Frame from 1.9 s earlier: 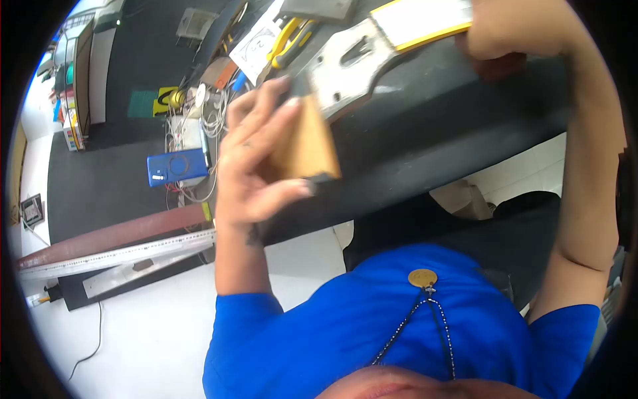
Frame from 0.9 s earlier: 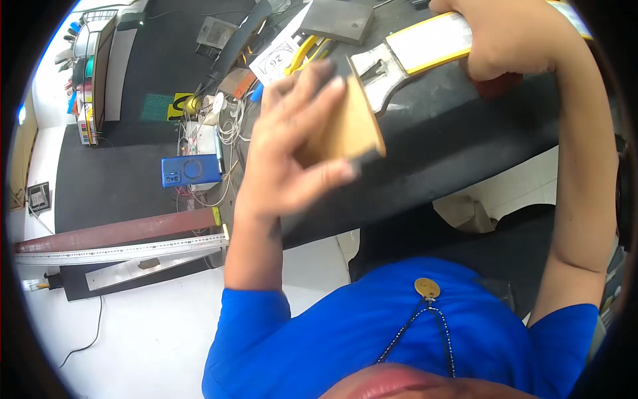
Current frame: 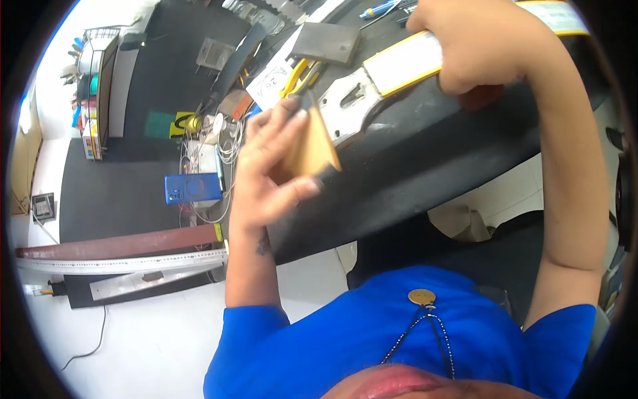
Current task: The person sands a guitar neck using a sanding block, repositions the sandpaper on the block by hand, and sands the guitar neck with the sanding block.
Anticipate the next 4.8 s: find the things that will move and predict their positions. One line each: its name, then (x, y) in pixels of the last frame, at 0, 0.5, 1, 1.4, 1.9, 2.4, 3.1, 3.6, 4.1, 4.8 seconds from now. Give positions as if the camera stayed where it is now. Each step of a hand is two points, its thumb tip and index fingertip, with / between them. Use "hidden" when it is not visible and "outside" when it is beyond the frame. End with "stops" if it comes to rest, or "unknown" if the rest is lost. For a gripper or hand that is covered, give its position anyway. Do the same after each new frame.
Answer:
wooden sanding block with dark sandpaper: (307, 147) (323, 151) (334, 137) (226, 148) (264, 163) (275, 162) (283, 169) (276, 172) (275, 166) (218, 167)
guitar with white neck and headstock: (424, 55) (426, 55) (427, 54) (436, 52) (441, 50) (442, 50) (448, 42) (441, 44) stops
left hand: (321, 188)/(303, 114) (339, 197)/(322, 116) (354, 189)/(338, 100) (242, 172)/(221, 123) (277, 184)/(253, 135) (283, 186)/(264, 147) (294, 190)/(276, 154) (293, 190)/(262, 152) (286, 179)/(258, 141) (177, 169)/(206, 128)
right hand: (460, 83)/(454, 62) (465, 89)/(452, 66) (455, 89)/(446, 57) (464, 74)/(447, 43) (455, 75)/(443, 54) (453, 79)/(439, 57) (465, 76)/(435, 32) (458, 83)/(431, 45) (460, 83)/(431, 42) (451, 84)/(436, 47)

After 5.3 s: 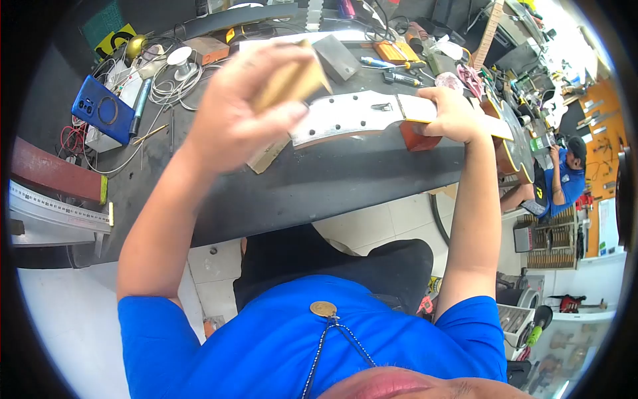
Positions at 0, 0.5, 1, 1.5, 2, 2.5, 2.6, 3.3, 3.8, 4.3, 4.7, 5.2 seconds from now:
wooden sanding block with dark sandpaper: (289, 82) (336, 66) (263, 40) (258, 48) (305, 71) (332, 116) (333, 116) (338, 118) (330, 118) stops
left hand: (289, 111)/(308, 58) (333, 93)/(350, 42) (274, 51)/(282, 31) (271, 50)/(281, 40) (311, 97)/(321, 56) (338, 160)/(347, 104) (338, 160)/(344, 107) (334, 162)/(351, 104) (327, 154)/(342, 100) (335, 150)/(339, 103) (330, 151)/(341, 102) (327, 151)/(338, 100)
right hand: (423, 131)/(419, 108) (426, 131)/(422, 109) (425, 131)/(419, 109) (427, 132)/(421, 109) (427, 130)/(421, 107) (426, 130)/(422, 111) (425, 129)/(422, 112) (427, 135)/(425, 119) stops

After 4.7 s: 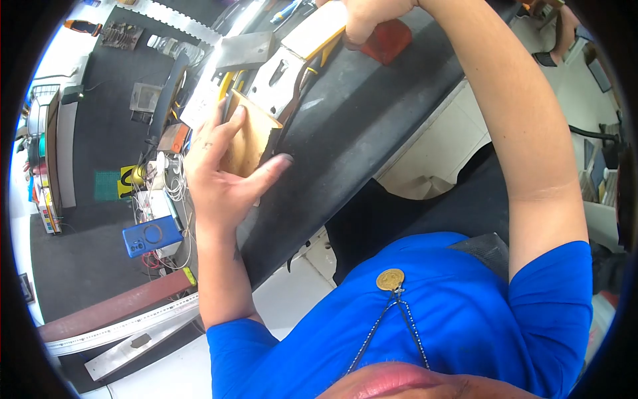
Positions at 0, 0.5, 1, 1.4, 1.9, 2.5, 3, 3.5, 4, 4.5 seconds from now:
wooden sanding block with dark sandpaper: (248, 137) (249, 136) (250, 134) (250, 134) (266, 122) (276, 104) (286, 98) stops
left hand: (278, 156)/(242, 111) (277, 157)/(240, 111) (279, 144)/(242, 115) (277, 142)/(243, 113) (292, 137)/(259, 102) (306, 120)/(272, 86) (313, 118)/(281, 79) (321, 124)/(287, 79) (321, 122)/(287, 75) (312, 121)/(277, 73)
right hand: (364, 45)/(354, 24) (364, 45)/(354, 25) (360, 46)/(352, 24) (365, 45)/(353, 24) (363, 42)/(355, 20) (365, 40)/(364, 17) (369, 38)/(369, 19) (366, 36)/(367, 19) stops

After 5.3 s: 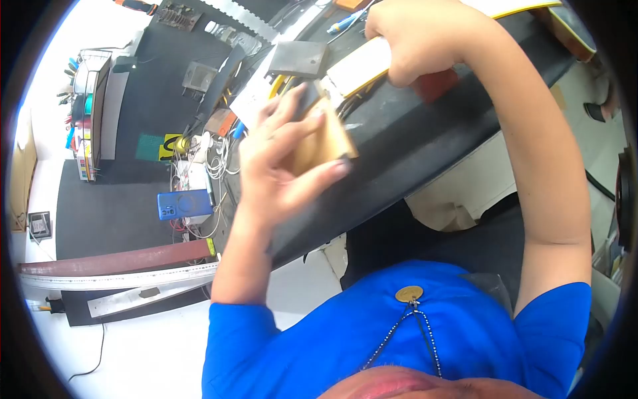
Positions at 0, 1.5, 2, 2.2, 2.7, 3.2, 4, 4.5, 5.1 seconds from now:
wooden sanding block with dark sandpaper: (318, 135) (320, 133) (328, 136) (325, 115) (314, 116) (308, 127) (305, 133) (268, 161) (306, 135)
left hand: (342, 166)/(322, 116) (345, 147)/(315, 106) (353, 163)/(324, 116) (344, 138)/(322, 98) (339, 144)/(311, 106) (332, 153)/(305, 112) (325, 158)/(299, 118) (292, 177)/(272, 147) (325, 170)/(301, 128)

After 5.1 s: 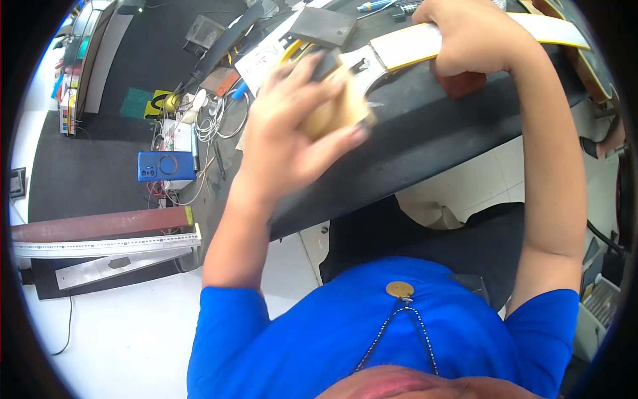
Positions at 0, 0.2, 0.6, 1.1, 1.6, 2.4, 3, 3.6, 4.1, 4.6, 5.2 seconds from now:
wooden sanding block with dark sandpaper: (334, 102) (304, 97) (313, 133) (336, 120) (324, 119) (307, 150) (322, 115) (314, 94) (289, 135) (331, 103) (288, 117)
left hand: (346, 143)/(331, 93) (328, 124)/(307, 82) (334, 163)/(319, 112) (357, 156)/(344, 103) (343, 155)/(330, 97) (331, 189)/(321, 129) (345, 154)/(335, 95) (334, 129)/(321, 77) (312, 166)/(298, 113) (350, 145)/(334, 89) (316, 150)/(305, 99)

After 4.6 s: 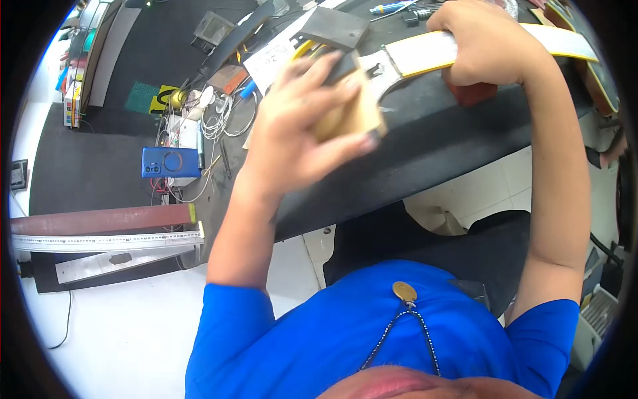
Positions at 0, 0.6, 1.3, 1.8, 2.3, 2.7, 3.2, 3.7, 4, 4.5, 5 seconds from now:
wooden sanding block with dark sandpaper: (346, 103) (301, 116) (234, 145) (248, 161) (247, 171) (251, 173) (258, 174) stops
guitar with white neck and headstock: (440, 50) (437, 48) (449, 46) (453, 46) stops
left hand: (363, 145)/(350, 89) (328, 150)/(319, 98) (254, 163)/(236, 126) (270, 193)/(248, 142) (266, 200)/(249, 153) (268, 202)/(253, 155) (272, 207)/(261, 159) stops
right hand: (460, 78)/(455, 67) (455, 70)/(455, 59) (463, 64)/(451, 47) (460, 67)/(450, 49) (458, 68)/(451, 46) (461, 68)/(450, 44) (462, 68)/(450, 46) (464, 68)/(446, 44) stops

